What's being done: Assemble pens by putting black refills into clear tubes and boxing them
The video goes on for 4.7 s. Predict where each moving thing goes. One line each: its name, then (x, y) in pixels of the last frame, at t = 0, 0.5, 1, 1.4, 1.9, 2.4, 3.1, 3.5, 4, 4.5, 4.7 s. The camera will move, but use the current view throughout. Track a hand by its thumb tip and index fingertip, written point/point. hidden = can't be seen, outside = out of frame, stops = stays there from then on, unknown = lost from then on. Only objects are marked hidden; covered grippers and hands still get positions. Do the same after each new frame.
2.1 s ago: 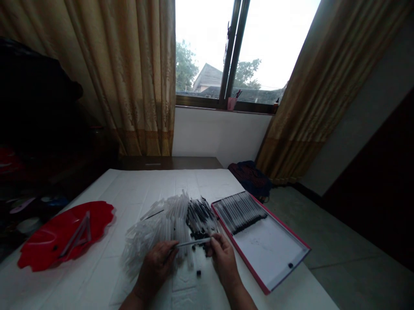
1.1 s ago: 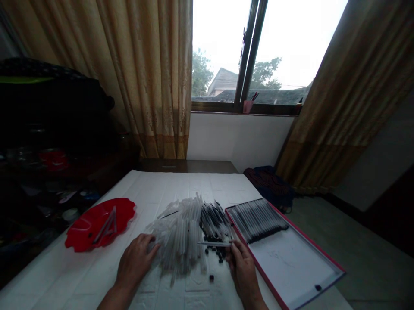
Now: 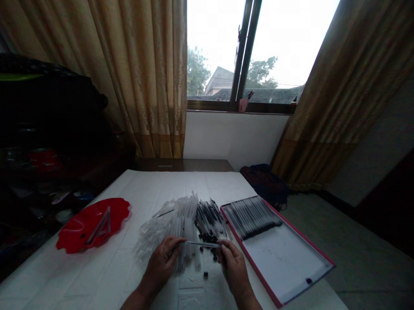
clear pen with black refill: (203, 245) (201, 246) (196, 254) (192, 252) (192, 255) (212, 234) (233, 218) (230, 217) hidden hidden hidden
left hand: (179, 247)/(186, 242) (179, 249)/(186, 245) (180, 252)/(185, 248) (180, 246)/(181, 248) (182, 250)/(181, 252) (176, 237)/(176, 232) (145, 236)/(152, 228) (149, 238)/(154, 229) stops
right hand: (221, 244)/(217, 243) (220, 245)/(216, 244) (210, 254)/(206, 253) (206, 256)/(200, 253) (205, 257)/(200, 260) (227, 241)/(221, 241) (236, 224)/(235, 228) (236, 225)/(234, 227) (223, 235)/(220, 227) (224, 231)/(220, 230) (224, 230)/(222, 230)

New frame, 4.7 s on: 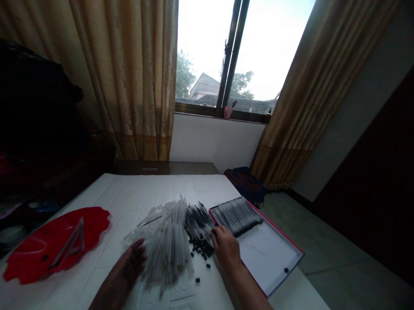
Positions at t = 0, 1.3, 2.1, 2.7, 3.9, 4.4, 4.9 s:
black pen refill: (212, 226) (199, 258) (203, 255) (194, 257) (198, 242) hidden hidden
clear pen tube: hidden hidden (166, 237) (165, 251) (189, 245) (197, 253) (182, 260)
left hand: (136, 251)/(140, 239) (179, 257)/(181, 262) (167, 229)/(165, 236) (163, 241)/(161, 247) (184, 249)/(180, 251) (193, 257)/(192, 265) (182, 270)/(183, 262)
right hand: (214, 232)/(212, 233) (213, 257)/(209, 258) (216, 257)/(214, 255) (205, 257)/(203, 257) (205, 238)/(205, 228) (210, 241)/(208, 244) (200, 273)/(198, 272)

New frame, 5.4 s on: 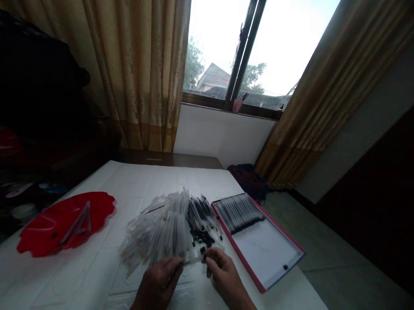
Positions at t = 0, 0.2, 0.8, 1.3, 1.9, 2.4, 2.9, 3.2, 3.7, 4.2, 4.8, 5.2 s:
clear pen tube: (190, 261) (191, 262) (191, 263) (191, 263) (190, 261) (190, 262) (189, 258) (190, 260) (189, 260) (190, 260) (192, 252) (190, 248)
small black pen end cap: (203, 256) (205, 256) (203, 257) (202, 257) hidden hidden (201, 255) (201, 257) (200, 257) (200, 258) (211, 249) (207, 248)
left hand: (180, 270)/(186, 262) (181, 271)/(186, 264) (180, 272)/(187, 263) (180, 271)/(187, 262) (180, 268)/(186, 261) (180, 269)/(185, 262) (180, 268)/(185, 261) (180, 268)/(185, 261) (180, 270)/(185, 261) (180, 268)/(185, 262) (174, 261)/(175, 255) (174, 253)/(175, 249)
right hand: (204, 258)/(204, 257) (204, 259)/(204, 255) (206, 261)/(199, 259) (204, 258)/(199, 260) (202, 247)/(200, 271) (200, 254)/(202, 264) (203, 251)/(199, 252) (201, 255)/(200, 259) (200, 258)/(198, 254) (200, 256)/(199, 257) (213, 247)/(211, 246) (208, 247)/(205, 244)

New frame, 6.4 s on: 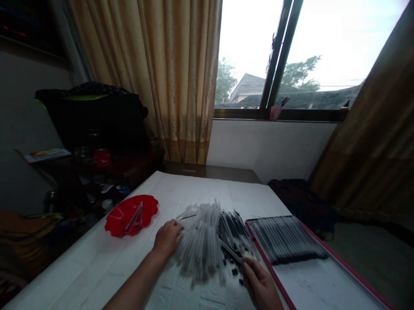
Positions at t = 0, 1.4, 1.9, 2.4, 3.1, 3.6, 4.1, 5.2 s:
clear pen tube: (232, 251) (221, 257) (221, 258) (221, 260) (216, 261) (213, 263) (221, 251) (256, 234)
left hand: (181, 235)/(184, 230) (201, 252)/(206, 247) (200, 252)/(206, 248) (204, 257)/(209, 252) (209, 259)/(208, 263) (205, 261)/(206, 265) (207, 252)/(206, 242) (177, 238)/(179, 230)
right hand: (243, 263)/(240, 261) (238, 266)/(233, 262) (237, 267)/(232, 263) (235, 268)/(230, 264) (231, 270)/(225, 269) (227, 272)/(223, 275) (238, 261)/(231, 256) (262, 238)/(260, 242)

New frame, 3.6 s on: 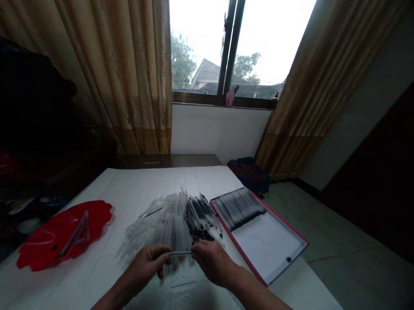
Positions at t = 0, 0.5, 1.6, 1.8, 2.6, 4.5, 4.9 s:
clear pen tube: (181, 253) (188, 238) (219, 212) hidden hidden hidden hidden
black pen refill: hidden hidden hidden hidden (212, 216) (216, 248) (204, 246)
left hand: (172, 255)/(174, 258) (174, 244)/(174, 234) (139, 242)/(141, 232) (138, 242)/(140, 233) (139, 243)/(141, 233) (176, 215)/(176, 214) (168, 227)/(167, 229)
right hand: (195, 255)/(191, 260) (204, 241)/(198, 240) (223, 213)/(222, 217) (219, 216)/(217, 216) (217, 218)/(214, 219) (224, 243)/(223, 235) (225, 250)/(222, 245)

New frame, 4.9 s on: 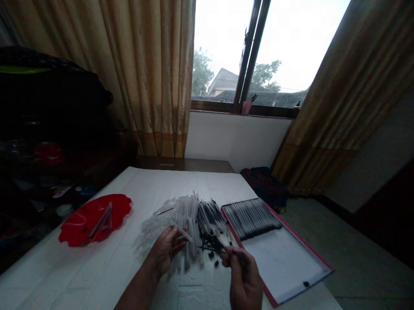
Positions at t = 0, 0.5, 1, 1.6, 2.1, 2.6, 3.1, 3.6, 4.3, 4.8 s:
black pen refill: (214, 250) (205, 244) (204, 242) (212, 227) (201, 239) hidden hidden hidden hidden hidden
clear pen tube: (183, 232) (181, 235) (181, 234) (185, 235) (190, 242) (196, 257) (199, 261) stops
small black pen end cap: (217, 264) (217, 264) (217, 264) (217, 264) (217, 264) (216, 263) (210, 257) stops
left hand: (180, 227)/(179, 228) (175, 230)/(176, 229) (174, 231)/(176, 231) (180, 240)/(182, 236) (182, 247)/(187, 243) (188, 264)/(191, 258) (189, 270)/(195, 262) stops
right hand: (235, 256)/(232, 252) (227, 252)/(225, 246) (223, 248)/(221, 244) (233, 227)/(233, 223) (216, 232)/(211, 228) (223, 269)/(214, 260) (211, 263)/(208, 261) stops

